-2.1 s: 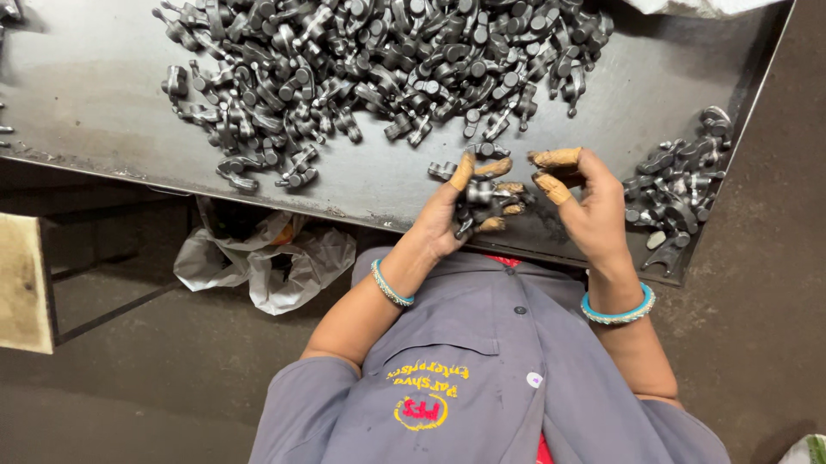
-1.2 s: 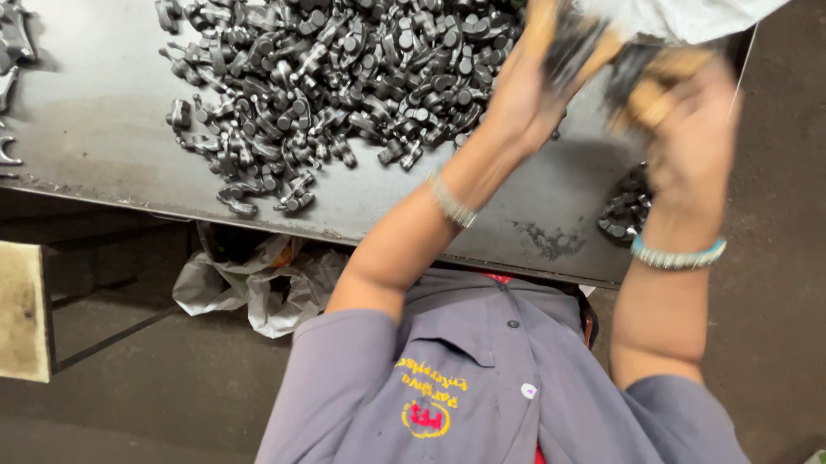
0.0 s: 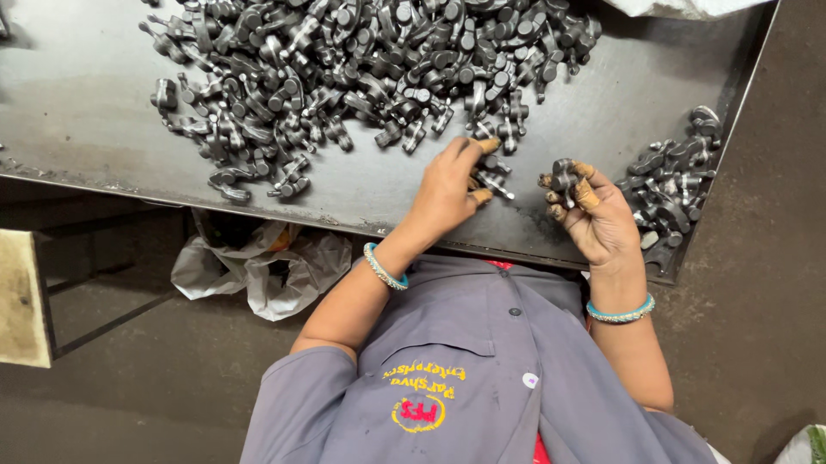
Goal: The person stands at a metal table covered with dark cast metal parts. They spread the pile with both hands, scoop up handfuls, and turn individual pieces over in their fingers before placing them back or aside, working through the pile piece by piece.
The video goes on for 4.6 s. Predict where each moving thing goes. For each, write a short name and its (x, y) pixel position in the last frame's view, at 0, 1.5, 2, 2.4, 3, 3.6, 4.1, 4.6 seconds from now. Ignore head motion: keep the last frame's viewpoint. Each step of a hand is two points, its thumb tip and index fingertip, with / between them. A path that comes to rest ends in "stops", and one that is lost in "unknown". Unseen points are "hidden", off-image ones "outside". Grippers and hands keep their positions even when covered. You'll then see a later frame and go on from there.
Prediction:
dark metal rocker arm: (493, 183) (518, 201) (518, 201) (518, 201) (518, 201) (518, 201) (529, 200) (539, 199)
dark metal rocker arm: hidden (512, 183) (512, 183) (512, 183) (524, 186) (528, 164) hidden hidden
handful of dark metal rocker arms: hidden hidden hidden (450, 181) (462, 185) (465, 184) (471, 193) (480, 201)
left hand: (490, 193)/(494, 140) (472, 176)/(487, 157) (473, 163)/(493, 157) (438, 136)/(473, 149) (445, 138)/(483, 152) (455, 148)/(482, 154) (453, 145)/(490, 158) (473, 160)/(501, 168)
right hand: (581, 181)/(569, 167) (539, 177)/(548, 156) (545, 177)/(545, 157) (497, 159)/(511, 135) (514, 188)/(520, 173) (520, 174)/(529, 149) (517, 201)/(532, 178) (542, 189)/(540, 177)

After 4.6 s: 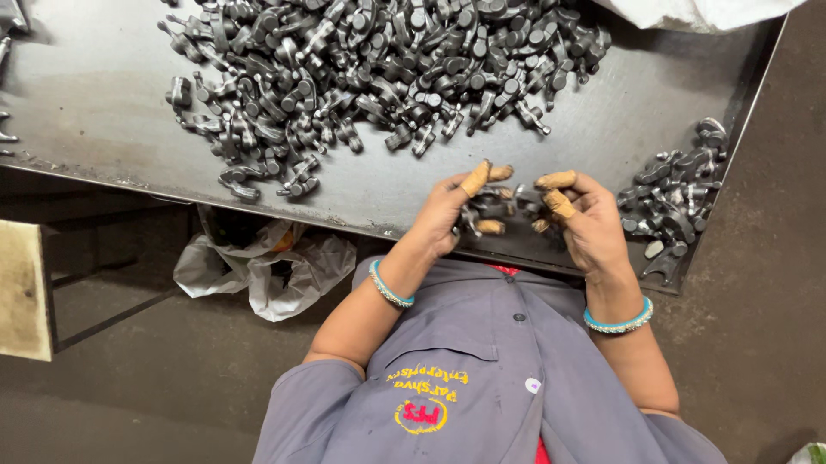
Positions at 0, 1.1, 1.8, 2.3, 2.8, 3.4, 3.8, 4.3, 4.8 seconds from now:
handful of dark metal rocker arms: hidden hidden hidden hidden hidden (506, 221) (476, 211) (473, 217) (493, 230)
left hand: (480, 165)/(507, 175) outside (438, 166)/(415, 104) (499, 197)/(491, 142) (491, 200)/(486, 141) (503, 185)/(522, 200) (485, 179)/(502, 189) (490, 192)/(502, 186) (496, 186)/(516, 214)
right hand: (547, 197)/(545, 184) outside (476, 135)/(477, 104) (557, 209)/(552, 190) (534, 202)/(539, 182) (541, 215)/(559, 200) (532, 226)/(539, 211) (539, 219)/(553, 203) (547, 209)/(583, 191)

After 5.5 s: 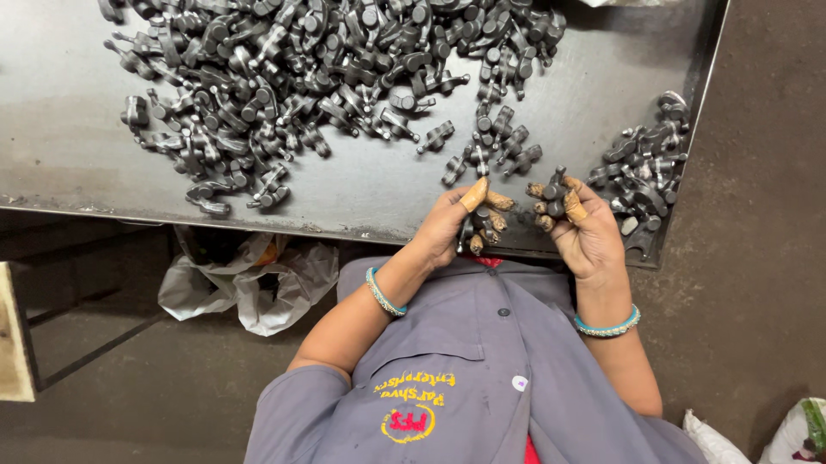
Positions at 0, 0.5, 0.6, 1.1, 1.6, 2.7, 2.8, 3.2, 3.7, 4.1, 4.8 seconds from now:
dark metal rocker arm: (523, 160) (512, 162) (515, 168) (525, 195) hidden hidden hidden hidden hidden hidden hidden
dark metal rocker arm: hidden hidden hidden hidden (505, 130) (519, 144) (518, 147) (547, 160) hidden hidden hidden
handful of dark metal rocker arms: (478, 223) (479, 223) (478, 222) (475, 224) (469, 215) (459, 205) (458, 204) (476, 200) hidden hidden hidden
left hand: (482, 184)/(502, 200) (478, 174)/(504, 199) (476, 176)/(500, 195) (477, 181)/(501, 190) (464, 175)/(494, 188) (446, 167)/(480, 175) (442, 166)/(478, 175) (463, 159)/(499, 168) unknown
right hand: (569, 192)/(561, 180) (522, 182)/(533, 150) (521, 181)/(530, 156) (544, 197)/(545, 182) (513, 169)/(512, 146) (504, 155)/(517, 128) (505, 160)/(523, 134) (564, 152)/(543, 149) outside (473, 136)/(481, 98) (558, 181)/(560, 157)

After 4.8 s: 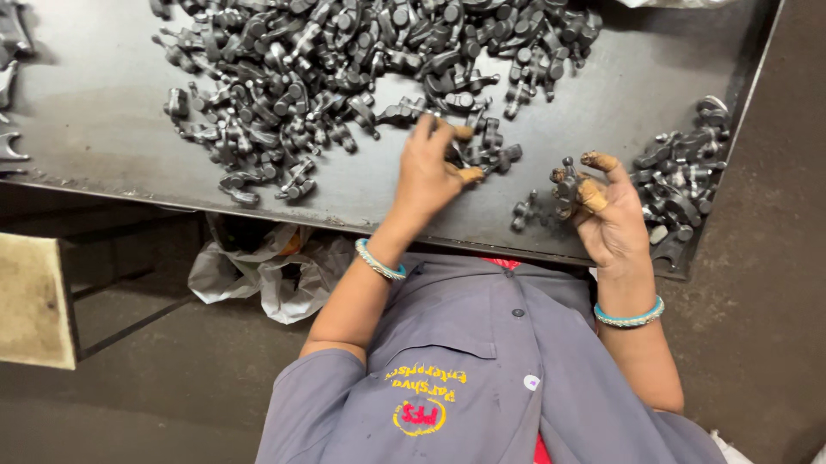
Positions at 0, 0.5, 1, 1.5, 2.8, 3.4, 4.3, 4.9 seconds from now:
dark metal rocker arm: (567, 188) (549, 192) hidden hidden hidden hidden hidden hidden
dark metal rocker arm: hidden hidden (555, 176) (487, 192) hidden hidden hidden hidden
handful of dark metal rocker arms: hidden hidden (479, 196) (476, 193) (479, 196) (505, 205) (499, 191) (448, 179)
left hand: (480, 175)/(465, 133) (505, 164)/(524, 165) (474, 161)/(497, 172) (470, 150)/(502, 166) (480, 161)/(493, 147) (499, 173)/(521, 167) (476, 158)/(507, 162) (423, 140)/(465, 142)
right hand: (584, 185)/(587, 160) (571, 186)/(580, 163) (552, 187)/(561, 168) (536, 161)/(528, 126) (550, 181)/(564, 162) (575, 175)/(577, 169) (538, 185)/(535, 167) (527, 222)/(535, 198)

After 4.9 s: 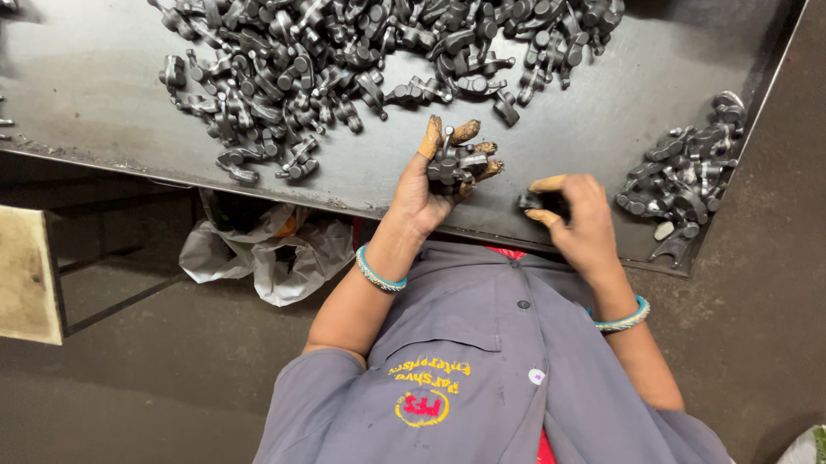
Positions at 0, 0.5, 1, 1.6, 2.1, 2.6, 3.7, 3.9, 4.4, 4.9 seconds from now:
dark metal rocker arm: (542, 202) (569, 178) hidden hidden hidden hidden hidden hidden hidden hidden
handful of dark metal rocker arms: (453, 165) (495, 156) hidden hidden hidden hidden hidden hidden hidden hidden
dark metal rocker arm: hidden hidden hidden (515, 125) (571, 177) (562, 178) hidden hidden hidden hidden
handful of dark metal rocker arms: hidden hidden hidden hidden hidden hidden (508, 131) (499, 148) (485, 172) (494, 176)
left hand: (429, 123)/(472, 127) (474, 110)/(514, 122) outside (444, 117)/(438, 38) (468, 132)/(459, 71) (498, 162)/(495, 105) (529, 119)/(520, 103) (519, 136)/(518, 124) (482, 129)/(507, 141) (491, 129)/(525, 150)
right hand: (531, 213)/(541, 189) (586, 168)/(567, 162) outside (504, 142)/(520, 111) (581, 181)/(559, 163) (572, 183)/(559, 164) (600, 181)/(591, 160) (596, 176)/(585, 160) (541, 157)/(559, 125) (556, 146)/(543, 124)

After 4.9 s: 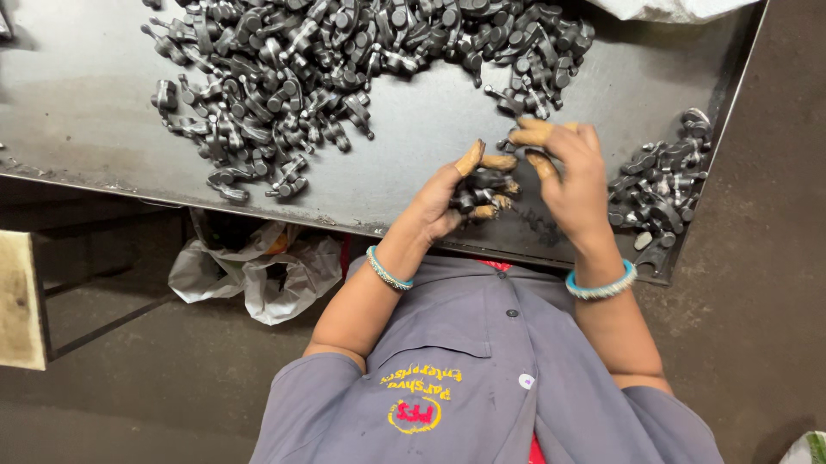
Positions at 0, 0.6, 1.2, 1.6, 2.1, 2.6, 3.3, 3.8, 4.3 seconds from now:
handful of dark metal rocker arms: (479, 191) (480, 205) (500, 195) (467, 189) (484, 197) (440, 162) (495, 139) hidden hidden
dark metal rocker arm: (519, 144) (534, 172) hidden hidden hidden hidden hidden hidden hidden
dark metal rocker arm: hidden hidden hidden (541, 167) (513, 188) hidden hidden hidden hidden
dark metal rocker arm: hidden hidden hidden hidden hidden (494, 190) (566, 160) hidden hidden
left hand: (474, 146)/(508, 165) (488, 174)/(509, 175) (493, 158)/(530, 165) (464, 152)/(486, 145) (480, 148)/(521, 161) (418, 121)/(459, 125) (479, 94)/(514, 100) unknown
right hand: (536, 161)/(523, 141) (554, 181)/(564, 163) (555, 194)/(557, 176) (530, 179)/(548, 157) (520, 189)/(525, 172) (479, 196)/(498, 170) (584, 138)/(563, 135) (597, 33)/outside (529, 151)/(536, 116)

